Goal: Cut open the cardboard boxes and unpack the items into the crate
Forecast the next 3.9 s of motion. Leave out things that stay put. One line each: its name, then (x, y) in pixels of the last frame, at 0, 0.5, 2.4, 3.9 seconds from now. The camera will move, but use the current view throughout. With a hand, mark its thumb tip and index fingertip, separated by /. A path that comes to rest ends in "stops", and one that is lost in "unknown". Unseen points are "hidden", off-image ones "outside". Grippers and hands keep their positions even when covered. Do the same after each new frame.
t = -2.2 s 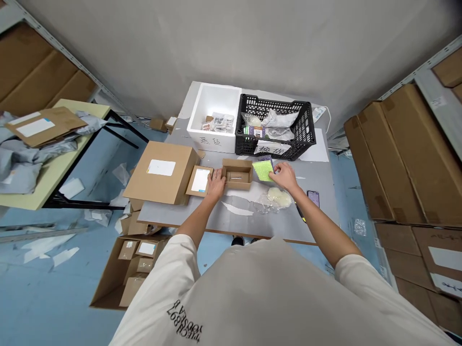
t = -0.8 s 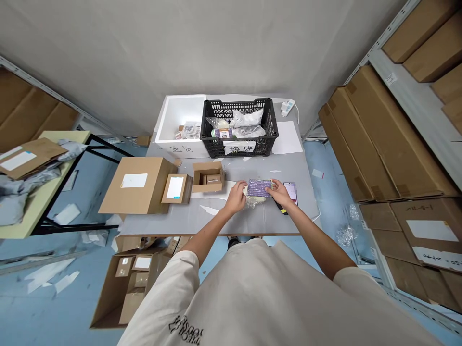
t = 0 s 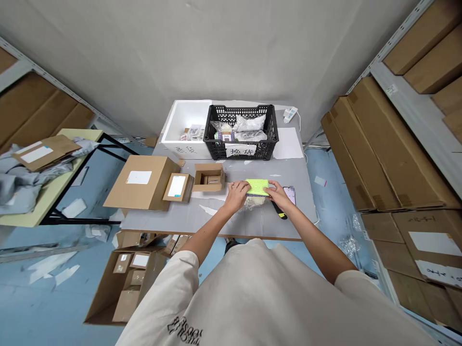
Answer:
green and purple packet: (258, 187) (257, 175) (265, 128) (265, 128)
clear bag of cream-colored items: (254, 201) (254, 201) (252, 196) (248, 190)
left hand: (242, 194)/(251, 187) (250, 179)/(245, 174) (252, 199)/(244, 186) (244, 198)/(239, 192)
right hand: (265, 187)/(267, 182) (263, 176)/(267, 172) (259, 200)/(259, 192) unknown

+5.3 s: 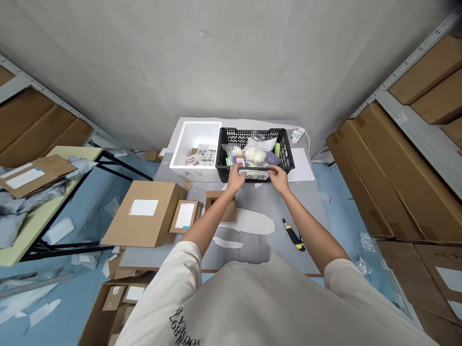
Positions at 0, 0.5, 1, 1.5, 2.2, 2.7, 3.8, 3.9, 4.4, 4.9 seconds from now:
small open cardboard box: (219, 206) (224, 203) (225, 204) (232, 204) (229, 212) (187, 239) (127, 244) stops
smartphone: (254, 169) (306, 226) stops
left hand: (244, 173)/(243, 163) (216, 205)/(214, 196) (206, 229)/(207, 208) (208, 216)/(203, 206) (203, 252)/(199, 242) (137, 329)/(127, 318) (50, 341)/(49, 328) (64, 327)/(66, 314) (154, 263)/(156, 252) (184, 241)/(177, 232)
right hand: (269, 172)/(268, 167) (254, 202)/(251, 200) (239, 225)/(234, 208) (232, 216)/(235, 209) (236, 239)/(235, 230) (177, 289)/(174, 276) (85, 301)/(82, 297) (93, 295)/(91, 293) (158, 241)/(156, 238) (191, 213)/(188, 204)

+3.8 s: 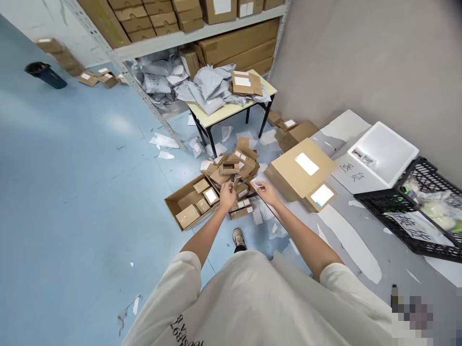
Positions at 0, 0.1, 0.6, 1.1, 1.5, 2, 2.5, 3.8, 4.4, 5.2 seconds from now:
small taped box with white label: (320, 197) (320, 197) (320, 194) (310, 194) (325, 208) (360, 253) (355, 259) (359, 259) (358, 260) (365, 259)
left hand: (232, 191)/(234, 184) (241, 192)/(244, 185) (310, 210)/(316, 205) (323, 215)/(317, 203) (335, 220)/(332, 207) (370, 257)/(375, 247) (373, 261)/(368, 247) (378, 260)/(374, 245) (376, 259)/(369, 250) (384, 257)/(378, 248)
right hand: (258, 189)/(255, 185) (264, 191)/(260, 187) (325, 201)/(320, 196) (335, 199)/(334, 190) (354, 219)/(354, 212) (393, 280)/(395, 276) (399, 288)/(396, 283) (406, 286)/(405, 281) (404, 288)/(399, 286) (421, 289)/(411, 286)

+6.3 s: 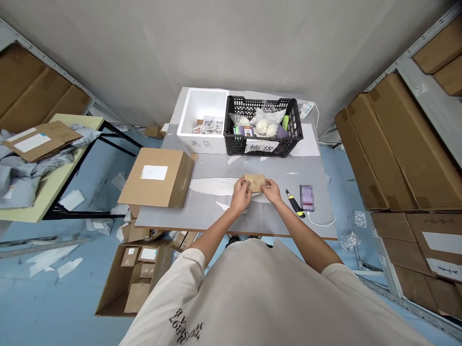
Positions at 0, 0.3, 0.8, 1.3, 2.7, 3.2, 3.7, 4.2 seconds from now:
small taped box with white label: (254, 184) (266, 187) (260, 187) (254, 188) (272, 192) (269, 192) (264, 192) (265, 192)
black and yellow utility knife: (295, 204) (295, 204) (295, 204) (295, 204) (297, 197) (278, 191) (268, 191) (269, 192)
left hand: (251, 191)/(252, 184) (259, 194)/(261, 187) (265, 196)/(265, 188) (243, 194)/(241, 188) (261, 203)/(265, 196) (258, 210)/(265, 199) stops
right hand: (262, 185)/(264, 181) (276, 188)/(277, 187) (278, 188)/(276, 190) (268, 194)/(269, 192) (297, 202)/(299, 201) (280, 191)/(277, 194) (268, 192)/(267, 191) (270, 194)/(268, 193)

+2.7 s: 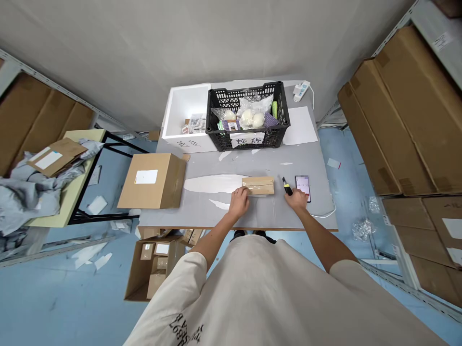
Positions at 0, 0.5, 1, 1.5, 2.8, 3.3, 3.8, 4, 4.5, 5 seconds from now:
small taped box with white label: (258, 186) (255, 187) (248, 187) (250, 187) (257, 186) (253, 186) (249, 186) stops
black and yellow utility knife: (288, 189) (258, 186) (248, 187) (249, 188) (290, 185) (286, 191) (273, 185) (274, 186) (280, 198) (277, 202)
left hand: (246, 199)/(250, 191) (244, 206)/(250, 194) (240, 206)/(246, 193) (243, 206)/(249, 193) (260, 197)/(263, 187) (251, 195)/(260, 188) (247, 194)/(255, 188) stops
right hand: (288, 195)/(291, 192) (262, 186)/(262, 188) (252, 187)/(253, 186) (253, 189)/(253, 188) (294, 185)/(294, 187) (289, 193)/(287, 192) (279, 187)/(276, 187) (278, 187)/(276, 189) (280, 198)/(279, 201) (277, 202)/(278, 204)

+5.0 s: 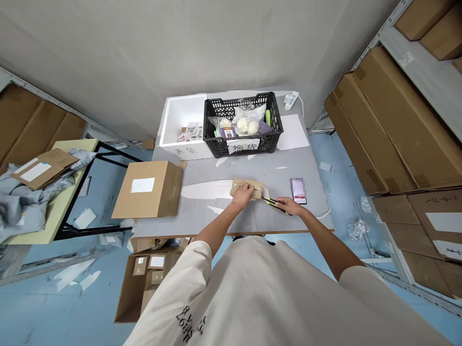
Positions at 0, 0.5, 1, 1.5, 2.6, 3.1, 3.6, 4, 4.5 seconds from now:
black and yellow utility knife: (275, 204) (273, 196) (269, 196) (273, 186) (263, 180) (263, 192) (268, 192) (265, 190) (266, 195)
left hand: (248, 197)/(253, 190) (249, 190)/(255, 182) (250, 191)/(253, 183) (251, 194)/(253, 182) (256, 193)/(248, 182) (248, 201)/(250, 191) stops
right hand: (275, 204)/(276, 207) (276, 199)/(272, 195) (272, 201)/(269, 193) (275, 191)/(276, 185) (263, 185)/(265, 185) (260, 189)/(261, 191) (272, 194)/(272, 195) (269, 191)/(268, 193) (269, 197)/(271, 200)

